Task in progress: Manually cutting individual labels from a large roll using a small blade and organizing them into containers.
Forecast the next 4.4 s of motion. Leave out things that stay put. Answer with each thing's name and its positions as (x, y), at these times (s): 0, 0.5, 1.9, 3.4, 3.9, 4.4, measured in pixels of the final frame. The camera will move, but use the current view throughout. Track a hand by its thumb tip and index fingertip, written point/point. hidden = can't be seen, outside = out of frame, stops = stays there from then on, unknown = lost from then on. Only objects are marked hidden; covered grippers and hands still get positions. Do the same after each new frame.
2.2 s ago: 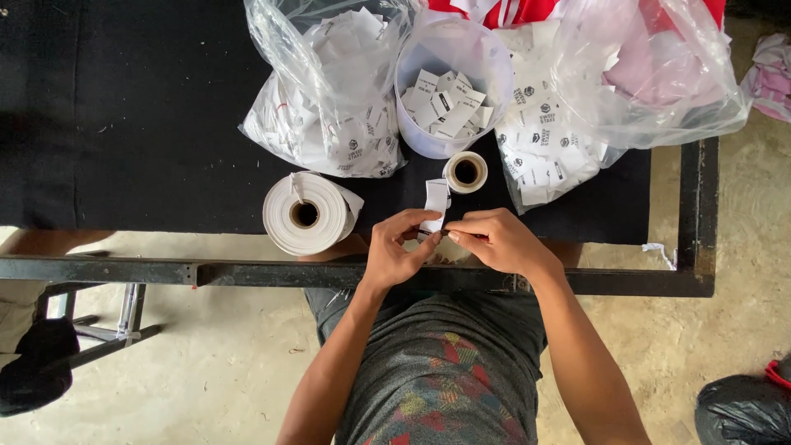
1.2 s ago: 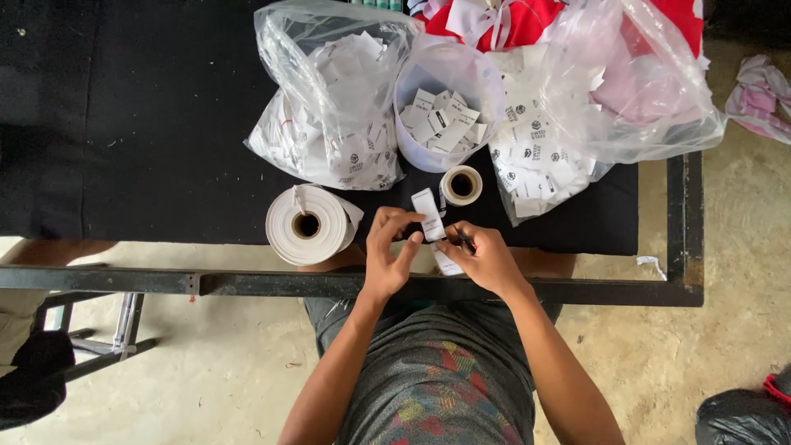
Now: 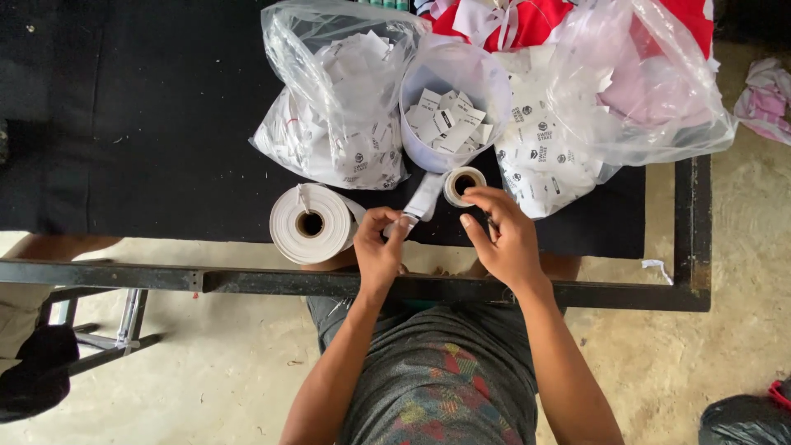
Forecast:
small black thread snips: (492, 227) (463, 235) (451, 239) (451, 239) (450, 240) (465, 241)
white printed label strip: (423, 201) (423, 210) (436, 217) stops
left hand: (405, 220)/(399, 218) (425, 229)/(434, 224) (442, 244)/(445, 229) (446, 247)/(449, 232) (446, 246)/(447, 231) (440, 244)/(439, 230)
right hand: (462, 217)/(462, 200) (448, 232)/(444, 222) (457, 241)/(441, 232) (457, 243)/(441, 240) stops

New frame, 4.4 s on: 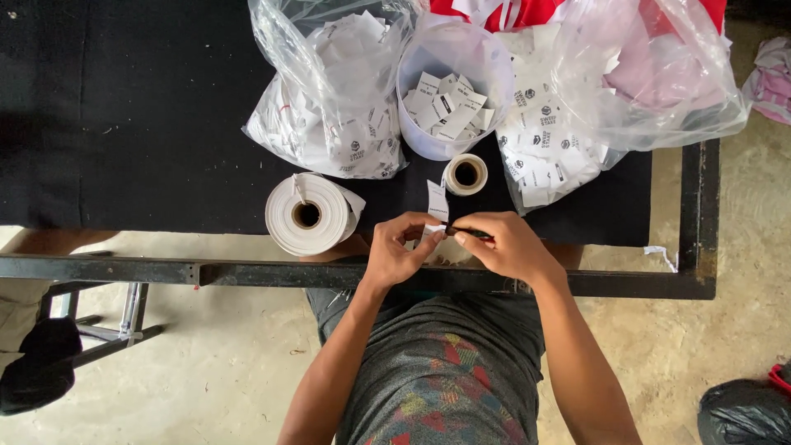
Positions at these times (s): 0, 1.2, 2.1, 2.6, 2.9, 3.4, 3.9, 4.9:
small black thread snips: (465, 231) (479, 222) (460, 232) (453, 232) stops
left hand: (440, 234)/(438, 220) (434, 235)/(430, 234) (435, 225)/(433, 212) (434, 231)/(440, 212) (435, 229)/(439, 214) (437, 232)/(444, 216) stops

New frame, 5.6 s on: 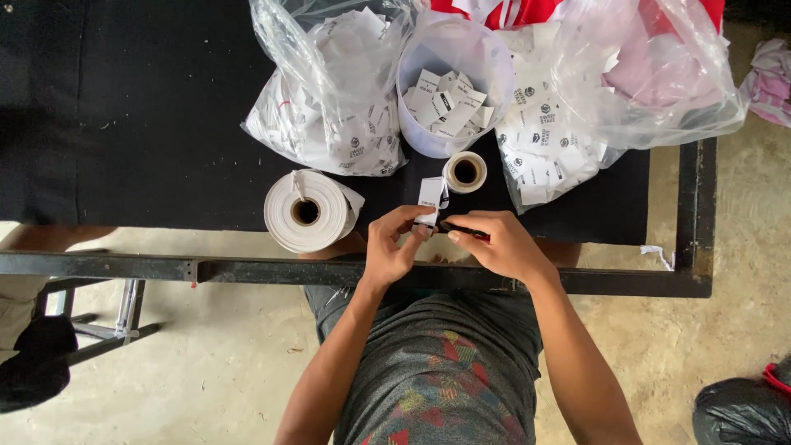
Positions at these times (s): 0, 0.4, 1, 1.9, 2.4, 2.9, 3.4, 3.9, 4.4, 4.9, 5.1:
small black thread snips: (457, 229) (456, 227) (453, 228) (451, 230) (451, 229) (451, 231) (451, 232) (451, 232) (451, 233) (475, 222) (492, 225)
left hand: (425, 225)/(437, 210) (436, 223)/(438, 213) (444, 230)/(444, 213) (446, 232)/(448, 214) (446, 233)/(447, 214) (447, 235)/(448, 215) (447, 235)/(449, 215) (448, 234)/(450, 215) (447, 235)/(450, 216) (441, 226)/(443, 204) (442, 230)/(431, 205)
right hand: (452, 232)/(442, 218) (451, 231)/(442, 215) (455, 231)/(441, 218) (455, 231)/(439, 223) (454, 233)/(438, 224) (454, 234)/(439, 225) (455, 232)/(440, 223) (454, 234)/(440, 224) (452, 235)/(438, 223) (459, 224)/(448, 209) (464, 222)/(459, 210)

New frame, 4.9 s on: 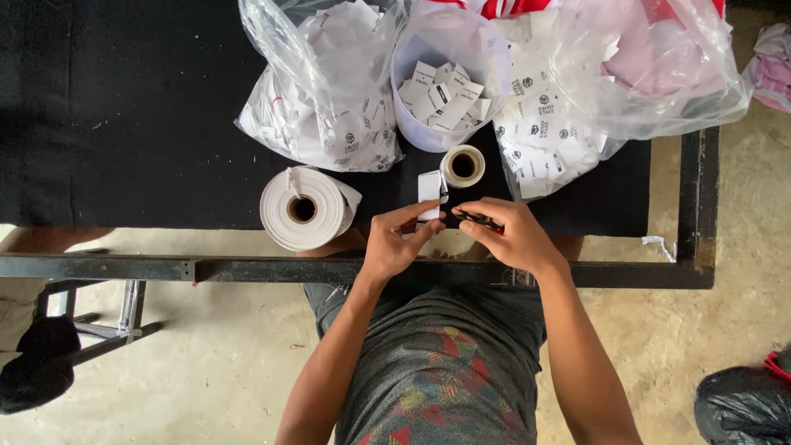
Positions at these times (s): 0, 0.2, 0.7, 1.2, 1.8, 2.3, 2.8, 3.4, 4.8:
small black thread snips: (475, 219) (492, 221) (461, 233) (485, 235) (481, 232) (458, 236) (461, 237) (447, 239) (452, 219)
white printed label strip: (430, 195) (434, 199) (446, 210) (438, 221) (447, 205) (433, 200) (419, 197) (410, 199) (431, 204)
left hand: (441, 223)/(443, 200) (442, 227)/(430, 202) (433, 242)/(438, 226) (414, 217)/(414, 204) (444, 225)/(441, 209) (424, 215)/(423, 217) (414, 185)/(413, 189) (426, 203)/(419, 185) (432, 226)/(447, 202)
right hand: (459, 221)/(448, 205) (464, 218)/(458, 206) (447, 234)/(442, 229) (456, 232)/(462, 229) (452, 227)/(465, 227) (431, 229)/(444, 228) (428, 232)/(443, 233) (424, 227)/(425, 228) (451, 221)/(440, 217)

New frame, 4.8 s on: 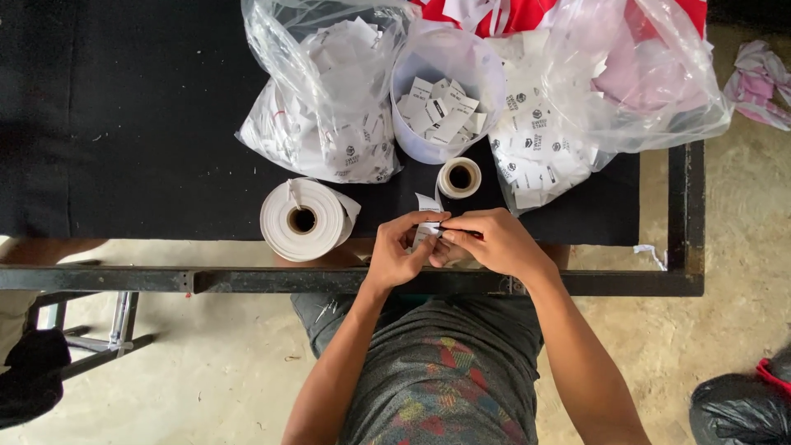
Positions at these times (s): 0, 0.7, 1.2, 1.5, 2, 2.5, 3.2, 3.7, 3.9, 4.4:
small black thread snips: (450, 230) (446, 229) (446, 230) (459, 228) (457, 238) (467, 236) (486, 228) (470, 224) (475, 225) (480, 232)
left hand: (430, 237)/(445, 214) (435, 239)/(448, 215) (433, 239)/(448, 214) (428, 235)/(436, 206) (432, 253)/(430, 239) (425, 231)/(428, 221) (446, 239)/(439, 229) (462, 260)/(462, 257) (449, 248)/(455, 232) (445, 237)/(444, 213)
right hand: (449, 232)/(438, 228) (448, 232)/(438, 232) (447, 231)/(436, 232) (448, 232)/(438, 221) (438, 244)/(433, 221) (452, 241)/(451, 236) (455, 224)/(459, 222) (471, 220)/(463, 210) (473, 222)/(466, 213) (451, 232)/(453, 218)

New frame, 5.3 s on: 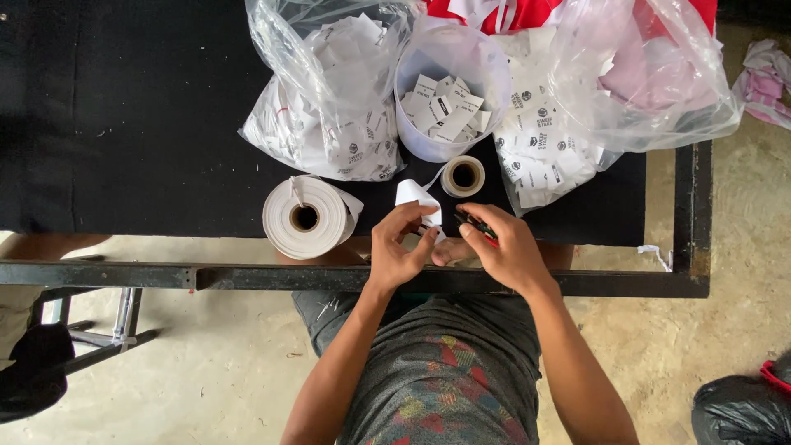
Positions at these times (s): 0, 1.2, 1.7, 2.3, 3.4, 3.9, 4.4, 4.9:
small black thread snips: (476, 225) (449, 236) stops
right hand: (457, 227)/(457, 207) (457, 237)/(442, 230) stops

